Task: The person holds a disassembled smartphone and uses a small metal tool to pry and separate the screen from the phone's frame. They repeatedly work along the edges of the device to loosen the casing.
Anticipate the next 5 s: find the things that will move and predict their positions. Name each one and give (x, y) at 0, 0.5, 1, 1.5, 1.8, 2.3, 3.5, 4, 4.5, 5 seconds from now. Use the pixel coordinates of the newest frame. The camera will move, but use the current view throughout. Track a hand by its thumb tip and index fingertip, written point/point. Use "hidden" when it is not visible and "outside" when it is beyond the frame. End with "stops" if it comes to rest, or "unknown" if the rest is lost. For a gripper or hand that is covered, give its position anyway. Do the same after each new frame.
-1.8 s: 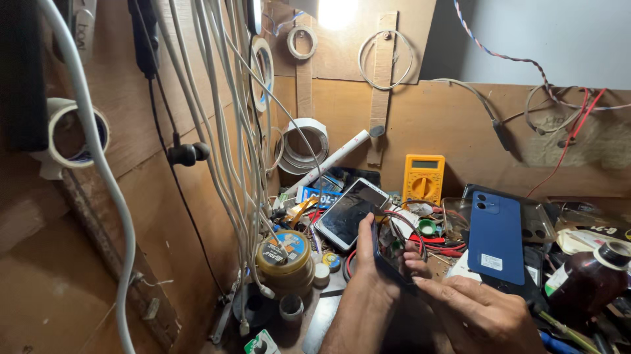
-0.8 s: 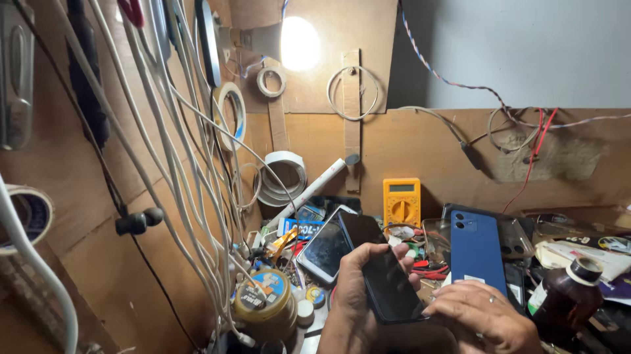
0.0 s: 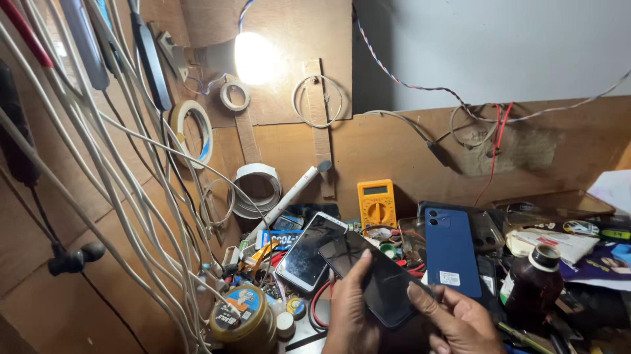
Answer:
disassembled dark smartphone: (376, 280) (368, 277) (350, 277) (341, 282) (343, 282) (341, 282) (350, 270) (358, 272) (358, 276) (346, 280)
metal pry tool with white, blue and yellow handle: hidden hidden (409, 306) (406, 319) (403, 324) (398, 301) (419, 300) (408, 286) (409, 293) hidden
left hand: (369, 251)/(384, 254) (366, 249)/(379, 246) (340, 247)/(353, 249) (336, 249)/(341, 254) (338, 251)/(339, 256) (342, 252)/(330, 251) (372, 254)/(338, 255) (378, 256)/(343, 251) (350, 252)/(348, 251) (318, 256)/(333, 251)
right hand: (417, 289)/(417, 299) (408, 297)/(417, 274) (414, 291)/(410, 281) (405, 287)/(406, 279) (399, 289)/(401, 284) (399, 287)/(405, 282) (414, 301)/(415, 295) (408, 295)/(410, 285) (411, 301)/(412, 292) (401, 304)/(399, 293)

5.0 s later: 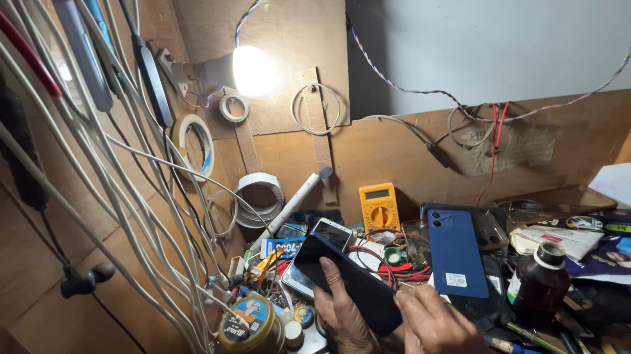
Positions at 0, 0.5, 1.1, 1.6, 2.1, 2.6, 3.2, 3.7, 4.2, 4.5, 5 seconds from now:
disassembled dark smartphone: (350, 283) (351, 282) (346, 282) (347, 291) (362, 290) (357, 284) (362, 291) (357, 276) (363, 276) stops
metal pry tool with white, blue and yellow handle: hidden hidden hidden (431, 297) (434, 307) (439, 320) stops
left hand: (322, 261)/(336, 255) (324, 257)/(344, 253) (315, 256)/(342, 261) (327, 261)/(362, 251) (337, 259)/(389, 262) (322, 257)/(364, 258) (325, 271)/(377, 269) (355, 274)/(367, 261) (363, 277)/(370, 260) (375, 286)/(374, 261) (381, 294)/(378, 265)
right hand: (407, 305)/(403, 294) (397, 292)/(402, 282) (404, 311)/(399, 292) (437, 276)/(443, 274) (449, 292)/(444, 281) (398, 330)/(384, 315) (391, 336)/(386, 318) (402, 313)/(402, 292) (407, 319)/(399, 294) (403, 315)/(394, 281) (411, 309)/(393, 281)

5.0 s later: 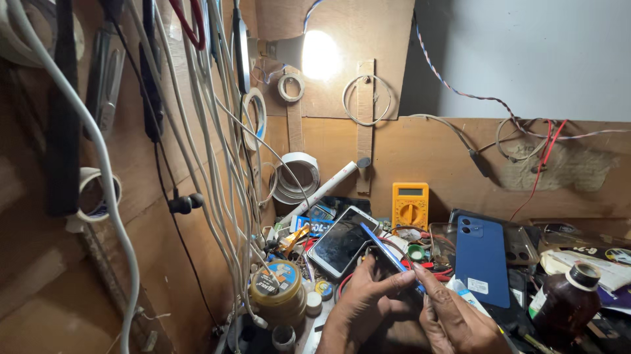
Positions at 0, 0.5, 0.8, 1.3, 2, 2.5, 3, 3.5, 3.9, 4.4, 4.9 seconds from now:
disassembled dark smartphone: (392, 259) (394, 259) (391, 263) (390, 268) (389, 262) (395, 262) (388, 261) (394, 267) (399, 272) (393, 271) (392, 273)
metal pry tool with white, blue and yellow handle: (470, 299) (470, 299) (470, 299) (470, 299) (470, 299) (470, 299) (470, 299) (462, 293) (464, 303) (429, 279) (414, 259)
left hand: (409, 276)/(407, 252) (409, 278)/(408, 251) (387, 263)/(398, 246) (380, 258)/(395, 251) (382, 257)/(402, 255) (388, 263)/(400, 248) (372, 237)/(391, 239) (388, 256)/(390, 246) (402, 243)/(405, 239) (384, 236)/(398, 242) (382, 236)/(396, 243)
right hand: (432, 297)/(422, 267) (435, 295)/(429, 263) (440, 289)/(446, 263) (435, 303)/(434, 282) (435, 310)/(430, 275) (446, 294)/(447, 273) (483, 267)/(474, 264) (461, 301)/(478, 289) (453, 280)/(454, 274) (417, 269)/(417, 269) (408, 258)/(410, 254)

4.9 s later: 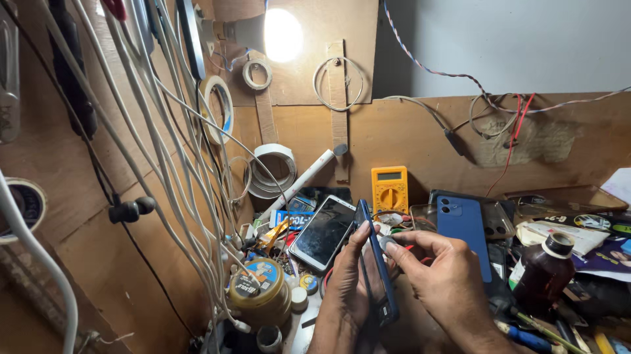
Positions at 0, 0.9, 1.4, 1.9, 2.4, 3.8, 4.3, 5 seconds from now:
disassembled dark smartphone: (376, 262) (376, 261) (376, 260) (376, 262) (384, 267) (399, 279) (405, 283) (410, 283)
metal pry tool with white, blue and yellow handle: (391, 248) (390, 245) (391, 251) (397, 266) (415, 271) (445, 283) (448, 275) (452, 282)
left hand: (363, 225)/(378, 230) (367, 226)/(383, 226) (369, 226)/(388, 222) (372, 226)/(392, 221) (392, 238)/(385, 229) (423, 264)/(384, 227) (425, 275)/(392, 230) (426, 274)/(393, 232)
right hand: (390, 245)/(392, 240) (392, 244)/(399, 236) (391, 248)/(394, 245) (399, 269)/(399, 259) (416, 272)/(417, 263) (439, 257)/(430, 263) (434, 249)/(430, 257) (435, 253)/(432, 261)

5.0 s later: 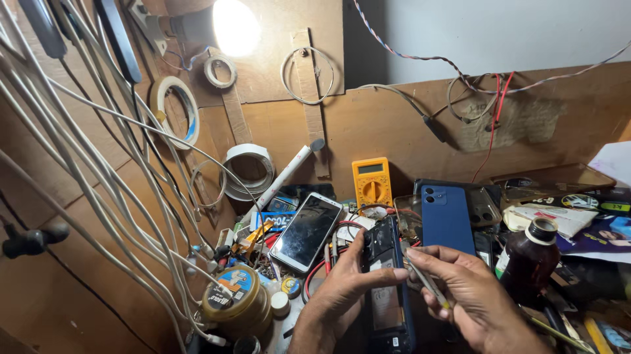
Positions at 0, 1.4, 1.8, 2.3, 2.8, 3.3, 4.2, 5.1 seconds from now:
disassembled dark smartphone: (388, 285) (368, 265) (363, 263) (361, 264) (362, 263) (372, 259) (371, 254) (371, 251)
metal pry tool with white, blue and yellow handle: (428, 283) (438, 274) (442, 306) stops
left hand: (401, 277)/(371, 230) (333, 237)/(375, 224) (331, 241)/(369, 224) (331, 237)/(369, 225) (326, 241)/(369, 223) (345, 247)/(388, 245) (341, 241)/(376, 228) (337, 236)/(384, 226)
right hand: (414, 250)/(412, 259) (428, 271)/(440, 254) (383, 321)/(382, 301) (382, 325)/(377, 304) (387, 322)/(379, 299) (393, 307)/(391, 285) (408, 289)/(411, 273) (409, 309)/(405, 283)

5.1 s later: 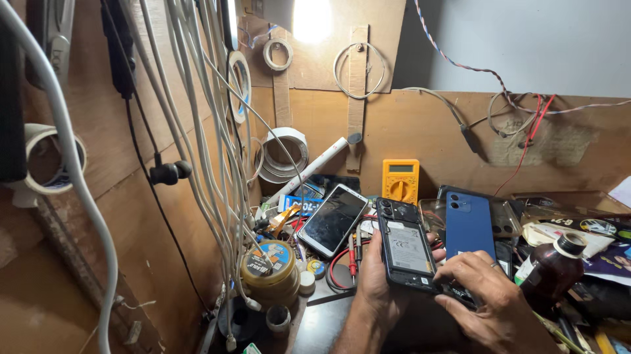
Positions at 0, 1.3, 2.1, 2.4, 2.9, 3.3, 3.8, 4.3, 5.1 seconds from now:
disassembled dark smartphone: (407, 245) (401, 251) (396, 241) (404, 247) (390, 253) (383, 243) (386, 248) stops
metal pry tool with white, blue and yellow handle: (491, 294) (491, 294) (491, 294) (469, 274) (465, 269) (418, 266) (420, 268) (424, 272) (422, 283)
left hand: (373, 226)/(419, 224) (371, 239)/(415, 238) (365, 227)/(391, 219) (385, 236)/(392, 222) (386, 220)/(389, 218) (374, 221)/(381, 228) (379, 221)/(393, 215) (385, 221)/(402, 213) (380, 223)/(382, 221)
right hand: (440, 302)/(441, 276) (414, 287)/(418, 273) (446, 276)/(452, 261) (479, 269)/(483, 263) (457, 268)/(467, 263) (418, 273)/(418, 262) (417, 272)/(419, 263) (417, 273)/(417, 263) (418, 284)/(418, 278)

